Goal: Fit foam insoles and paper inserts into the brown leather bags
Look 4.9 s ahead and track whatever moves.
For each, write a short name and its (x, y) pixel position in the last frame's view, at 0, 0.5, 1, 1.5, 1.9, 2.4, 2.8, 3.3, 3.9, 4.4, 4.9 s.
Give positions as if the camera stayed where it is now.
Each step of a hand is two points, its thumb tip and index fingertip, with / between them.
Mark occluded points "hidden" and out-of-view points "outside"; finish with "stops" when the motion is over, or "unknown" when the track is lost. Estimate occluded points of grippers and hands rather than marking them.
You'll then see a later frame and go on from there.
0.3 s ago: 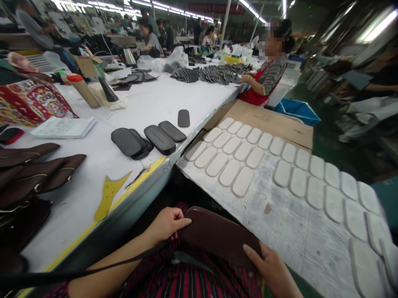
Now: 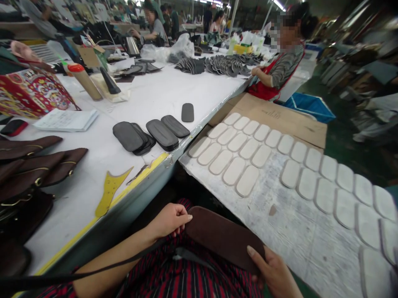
brown oval leather panel: (225, 238) (223, 237) (223, 239) (223, 239) (222, 236) (222, 235) (220, 232) (222, 234) (223, 235) (226, 238) (218, 232)
left hand: (193, 216)/(186, 223) (192, 215)/(185, 221) (192, 217)/(186, 222) (192, 217)/(185, 222) (193, 215)/(185, 221) (193, 216)/(183, 221) (194, 216)/(183, 222) (197, 216)/(183, 222) (196, 219)/(186, 212) (237, 269)/(244, 267) (234, 267)/(237, 262)
right hand: (247, 247)/(245, 255) (244, 246)/(243, 253) (246, 248)/(246, 257) (245, 248)/(244, 255) (244, 245)/(242, 251) (246, 245)/(242, 249) (246, 245)/(253, 252) (257, 250)/(259, 266) (259, 249)/(266, 269) (261, 265)/(259, 277) (254, 252)/(260, 262)

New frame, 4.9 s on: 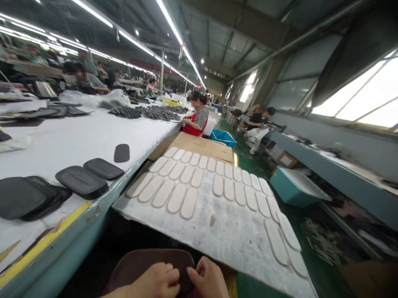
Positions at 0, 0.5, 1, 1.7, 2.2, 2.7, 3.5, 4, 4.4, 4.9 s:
brown oval leather panel: (154, 269) (154, 271) (150, 270) (153, 270) (155, 271) (158, 270) (156, 274) (155, 277) (154, 272) (157, 271)
left hand: outside/(175, 293) outside/(186, 280) (177, 293)/(187, 277) (182, 292)/(190, 279) (182, 297)/(190, 282) (173, 297)/(178, 250) (174, 294)/(188, 268) outside/(190, 290) (116, 262)/(113, 256) outside/(129, 272)
right hand: (192, 270)/(198, 277) (197, 260)/(191, 258) (194, 254)/(186, 254) (195, 266)/(189, 257) (196, 257)/(189, 253) (202, 270)/(200, 282) (192, 280)/(195, 295) (192, 284)/outside (203, 259)/(205, 250) outside/(133, 258)

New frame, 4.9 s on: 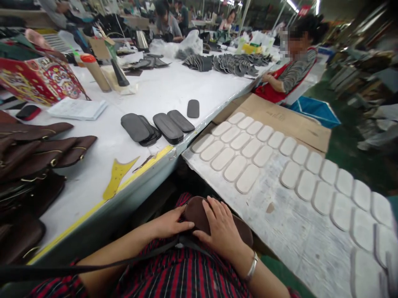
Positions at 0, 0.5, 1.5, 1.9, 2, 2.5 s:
brown oval leather panel: (218, 222) (217, 221) (213, 223) (214, 224) (210, 219) (210, 214)
left hand: (194, 226)/(198, 210) (192, 227)/(195, 208) (197, 214)/(198, 199) (197, 214)/(198, 199) (195, 216)/(199, 199) (192, 201)/(196, 196)
right hand: (196, 233)/(202, 203) (195, 231)/(197, 203) (204, 250)/(216, 214) (221, 259)/(232, 222) (237, 262)/(254, 227) (225, 258)/(242, 213)

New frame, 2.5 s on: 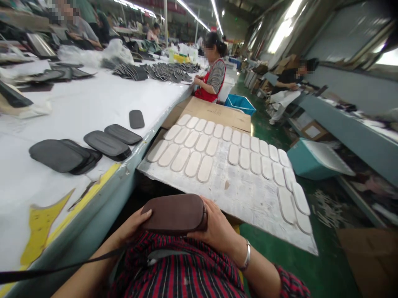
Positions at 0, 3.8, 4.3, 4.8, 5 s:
brown leather zippered bag: hidden hidden hidden outside (134, 200)
left hand: (151, 210)/(158, 203) outside unknown

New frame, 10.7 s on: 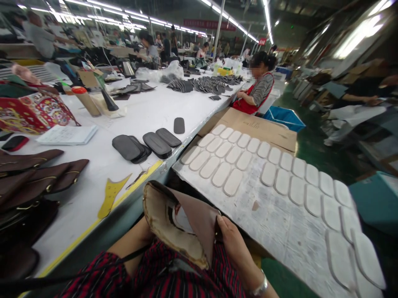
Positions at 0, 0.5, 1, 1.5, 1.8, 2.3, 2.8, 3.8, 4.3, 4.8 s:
brown leather zippered bag: (182, 223) (194, 220) (202, 227) (202, 226) (205, 229) (208, 228) (207, 224) (206, 229) stops
right hand: (219, 216)/(212, 223) (225, 223)/(216, 223) (226, 222)/(220, 231) (215, 226)/(222, 222) (229, 232)/(232, 243) (235, 233)/(234, 224) (227, 214)/(230, 226) (239, 240)/(236, 249) (238, 239)/(234, 252) (229, 246)/(231, 245)

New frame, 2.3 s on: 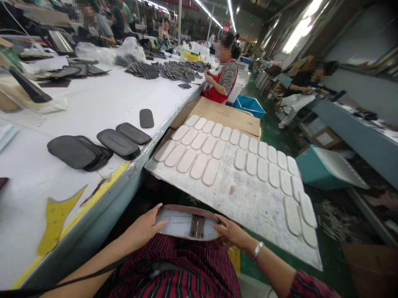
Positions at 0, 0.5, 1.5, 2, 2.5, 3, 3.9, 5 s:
left hand: (166, 217)/(166, 203) (178, 205)/(177, 211) (157, 215)/(155, 226) (161, 219)/(155, 228) (155, 217)/(156, 223) (162, 227)/(155, 239) (157, 219)/(158, 219) (158, 215)/(152, 225)
right hand: (215, 223)/(214, 213) (206, 207)/(211, 217) (220, 228)/(218, 237) (219, 228)/(216, 240) (211, 236)/(213, 234) (209, 241)/(208, 250) (219, 230)/(216, 235) (221, 226)/(221, 236)

